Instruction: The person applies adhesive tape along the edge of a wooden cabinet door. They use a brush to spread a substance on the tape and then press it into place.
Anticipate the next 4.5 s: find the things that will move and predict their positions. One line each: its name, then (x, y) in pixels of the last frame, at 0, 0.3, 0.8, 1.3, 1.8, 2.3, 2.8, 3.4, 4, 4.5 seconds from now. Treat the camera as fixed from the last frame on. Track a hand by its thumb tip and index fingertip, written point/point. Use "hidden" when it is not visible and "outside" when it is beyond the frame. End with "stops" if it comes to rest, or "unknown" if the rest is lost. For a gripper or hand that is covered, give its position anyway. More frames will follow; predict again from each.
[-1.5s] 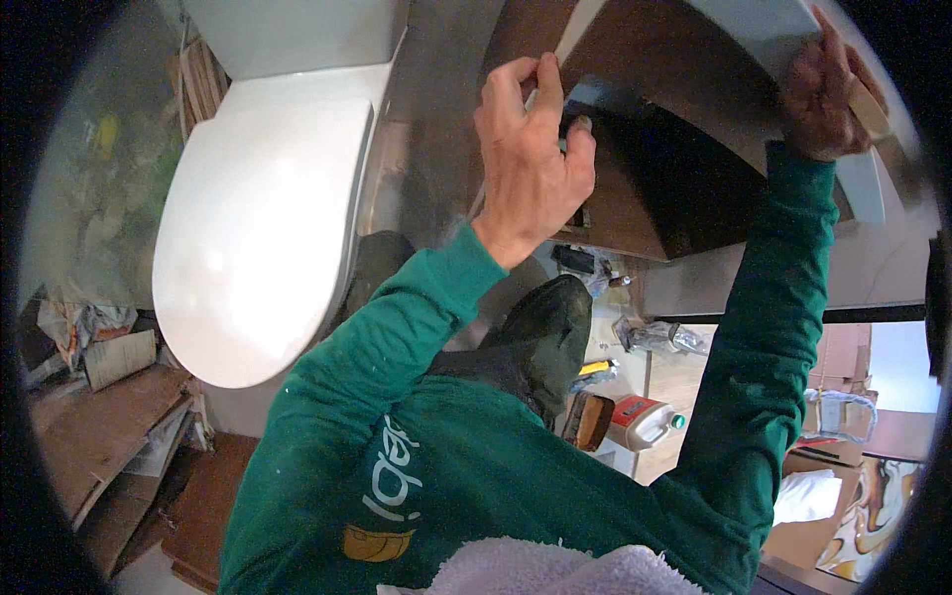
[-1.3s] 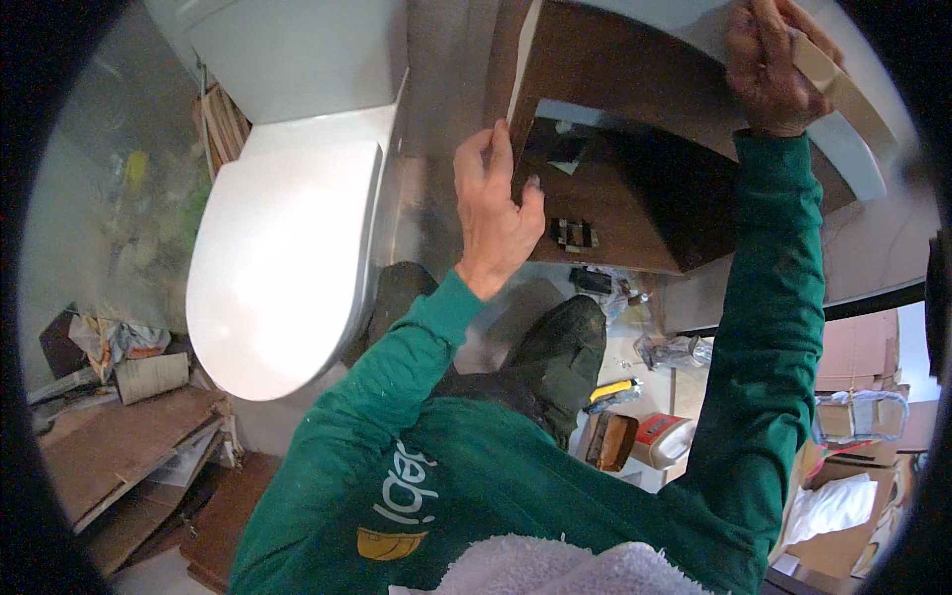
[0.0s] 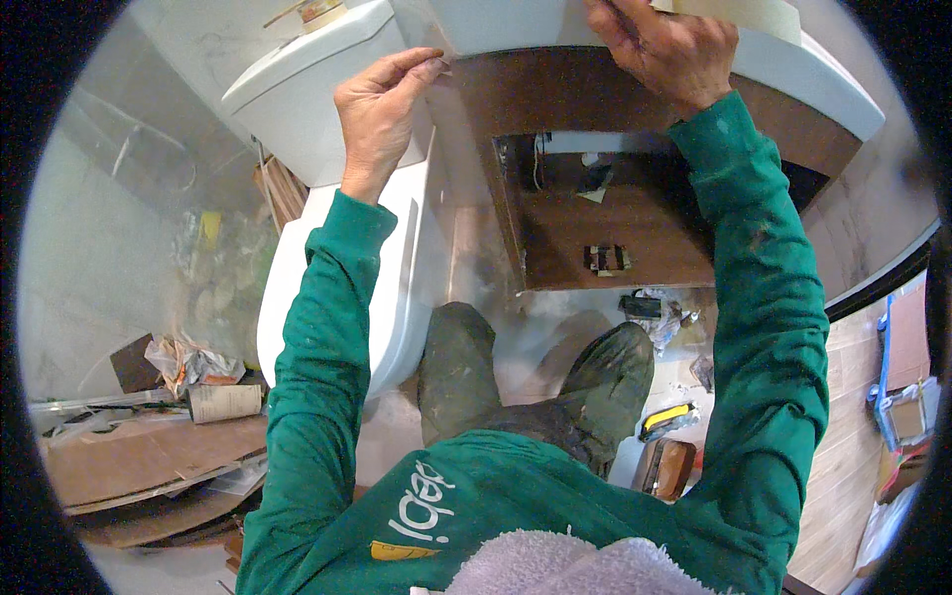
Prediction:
roll of beige masking tape: (732, 15) (727, 8) (740, 16) (746, 18) (751, 20) (753, 32) (751, 36) (753, 38) (749, 32) (743, 33)
strip of masking tape: (485, 171) (492, 170) (507, 167) (514, 163) (538, 164) (565, 174) (576, 174) (570, 174) (575, 172) (579, 172)
left hand: (429, 65)/(431, 52) (431, 68)/(434, 57) (449, 68)/(450, 51) (453, 62)/(455, 51) (456, 58)/(463, 49) (476, 55)/(478, 42) (484, 42)/(482, 41) (482, 56)/(481, 33) (472, 48)/(467, 35) (478, 44)/(475, 31)
right hand: outside outside outside outside outside outside (680, 2)/outside outside stops

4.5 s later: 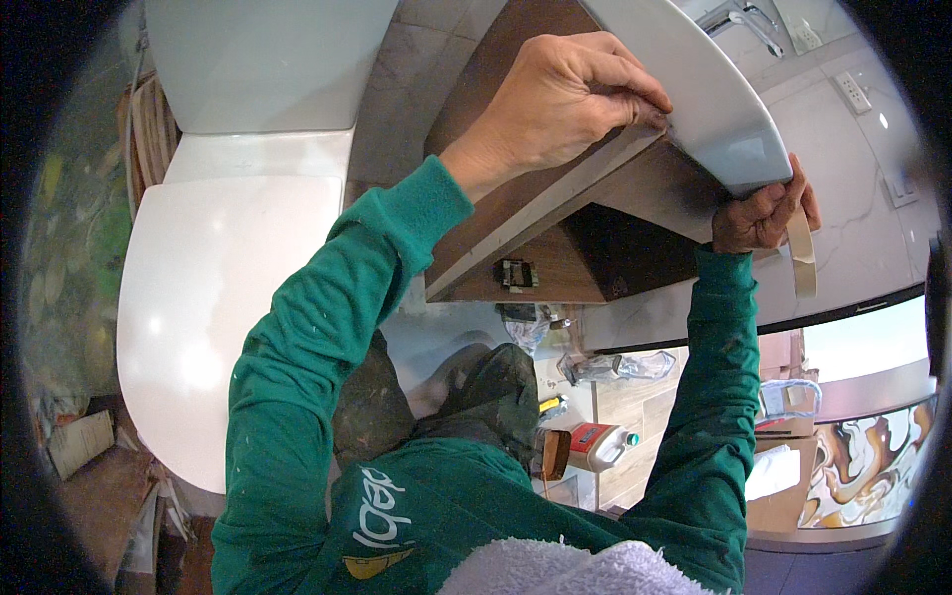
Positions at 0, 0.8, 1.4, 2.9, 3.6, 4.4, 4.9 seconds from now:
roll of beige masking tape: (802, 251) (801, 250) (802, 251) (786, 241) (578, 350) (501, 346) (480, 356)
strip of masking tape: (547, 205) (540, 209) (528, 218) hidden hidden hidden hidden
left hand: (652, 118)/(663, 107) (662, 121)/(644, 78) (619, 161)/(572, 84) (587, 118)/(632, 88) (451, 290)/(429, 244) (495, 331)/(488, 316) (474, 329)/(471, 322)
right hand: (779, 186)/(794, 154) (779, 184)/(795, 152) (777, 183)/(794, 149) (758, 165)/(785, 144) (575, 359)/(590, 318) (508, 359)/(507, 310) (482, 370)/(479, 328)

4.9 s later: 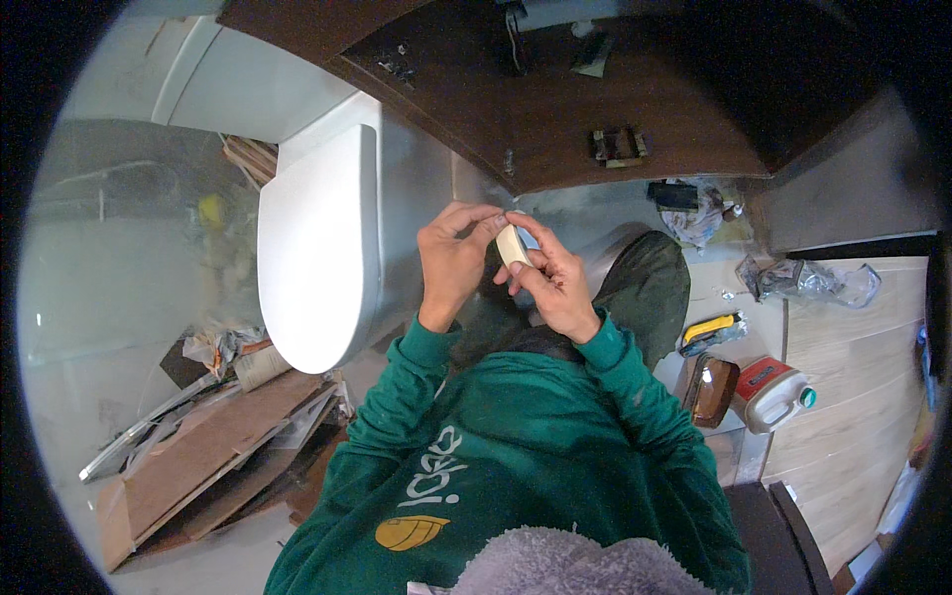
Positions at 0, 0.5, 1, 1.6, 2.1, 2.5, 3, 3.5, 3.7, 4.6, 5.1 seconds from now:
roll of beige masking tape: (513, 248) (513, 248) (507, 246) (478, 224) (474, 189) (478, 140) (459, 158) (454, 130) (462, 122) (468, 114) (463, 113)
left hand: (497, 217)/(496, 209) (471, 211)/(472, 198) (454, 191)/(453, 164) (430, 169)/(402, 129) (406, 107)/(372, 70) (419, 99)/(388, 61) (437, 174)/(405, 149) (507, 164)/(492, 148) (517, 152)/(501, 138) (521, 134)/(510, 127) (467, 164)/(447, 153)
right hand: (516, 266)/(511, 215) (515, 237)/(511, 224) (503, 217)/(498, 209) (478, 191)/(473, 187) (459, 137)/(456, 130) (448, 121)/(454, 87) (403, 92)/(406, 92) (374, 50)/(376, 61) (364, 51)/(372, 60) (364, 55)/(375, 59) (354, 49)/(360, 57)

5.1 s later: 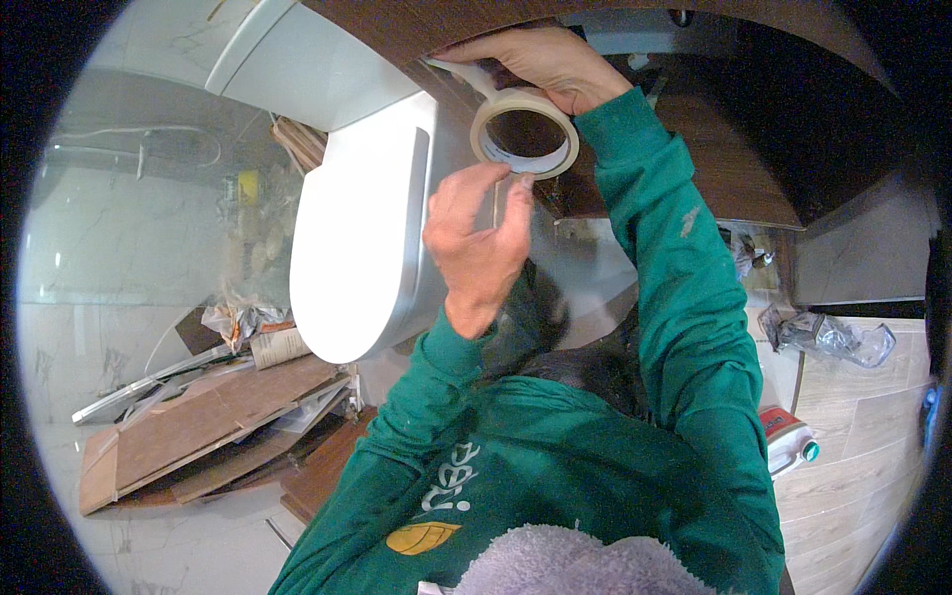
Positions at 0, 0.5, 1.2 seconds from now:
left hand: (520, 183)/(504, 169) (468, 195)/(456, 186) (449, 197)/(439, 188)

